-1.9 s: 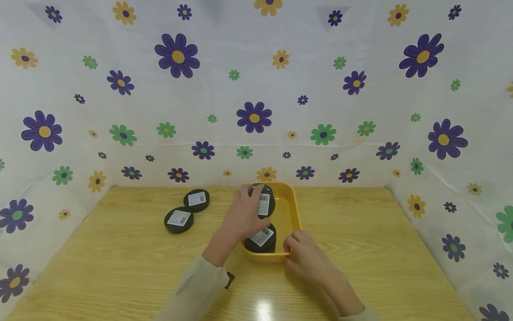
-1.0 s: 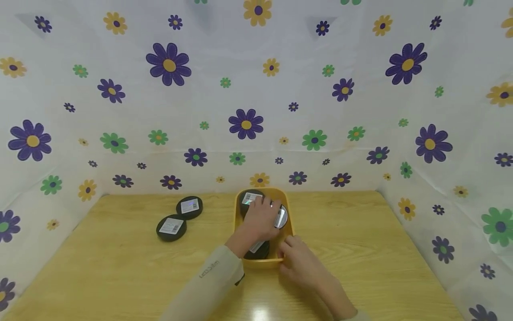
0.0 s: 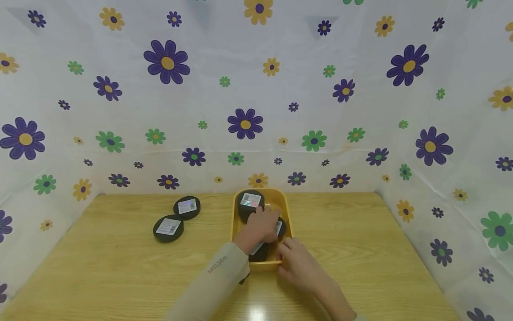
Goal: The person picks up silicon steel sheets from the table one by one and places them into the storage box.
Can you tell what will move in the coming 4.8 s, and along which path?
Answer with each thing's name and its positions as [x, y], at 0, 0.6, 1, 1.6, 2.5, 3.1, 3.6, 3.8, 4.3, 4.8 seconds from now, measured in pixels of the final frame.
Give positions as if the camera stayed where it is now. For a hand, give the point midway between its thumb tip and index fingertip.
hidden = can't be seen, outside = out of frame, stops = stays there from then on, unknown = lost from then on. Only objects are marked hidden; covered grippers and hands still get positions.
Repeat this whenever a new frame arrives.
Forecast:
left hand: [268, 222] [268, 222] [267, 214] [231, 214] [183, 224] [179, 223] [177, 222] stops

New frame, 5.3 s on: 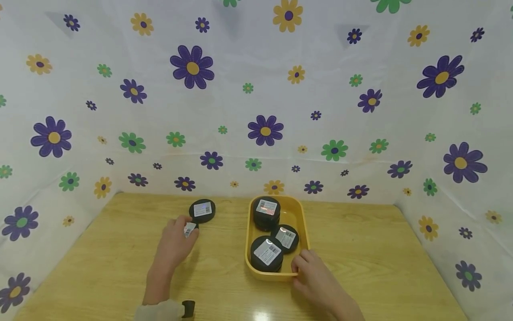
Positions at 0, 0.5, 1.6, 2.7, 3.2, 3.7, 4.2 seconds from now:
black round steel disc with white label: [185, 230] [184, 230] [184, 230] [188, 233] [193, 238] [205, 245] [217, 246]
left hand: [190, 221] [185, 225] [180, 224] [185, 227] [190, 230] [202, 236] [213, 238]

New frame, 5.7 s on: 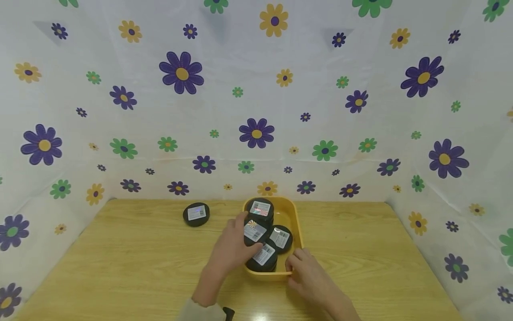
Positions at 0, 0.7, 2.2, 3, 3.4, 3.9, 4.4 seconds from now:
black round steel disc with white label: [254, 232] [269, 230] [280, 234] stops
left hand: [246, 224] [261, 222] [273, 227] stops

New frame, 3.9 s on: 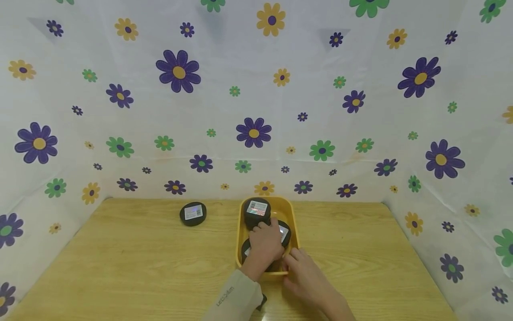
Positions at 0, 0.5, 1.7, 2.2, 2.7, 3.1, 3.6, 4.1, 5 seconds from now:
left hand: [268, 229] [267, 230] [266, 227] [252, 211] [220, 202] [199, 203] [194, 205] [200, 216] [196, 213]

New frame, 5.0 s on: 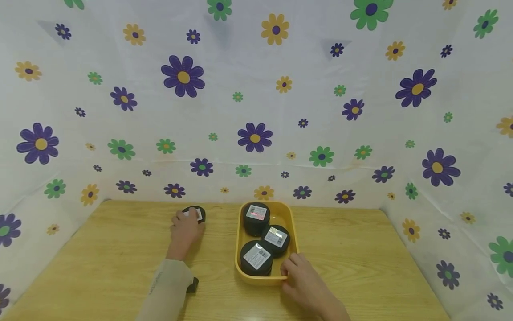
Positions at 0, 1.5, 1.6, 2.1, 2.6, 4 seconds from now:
black round steel disc with white label: [192, 216] [211, 228] [214, 229] [231, 218] [271, 224] hidden
left hand: [196, 216] [207, 224] [209, 223] [227, 212] [263, 220] unknown

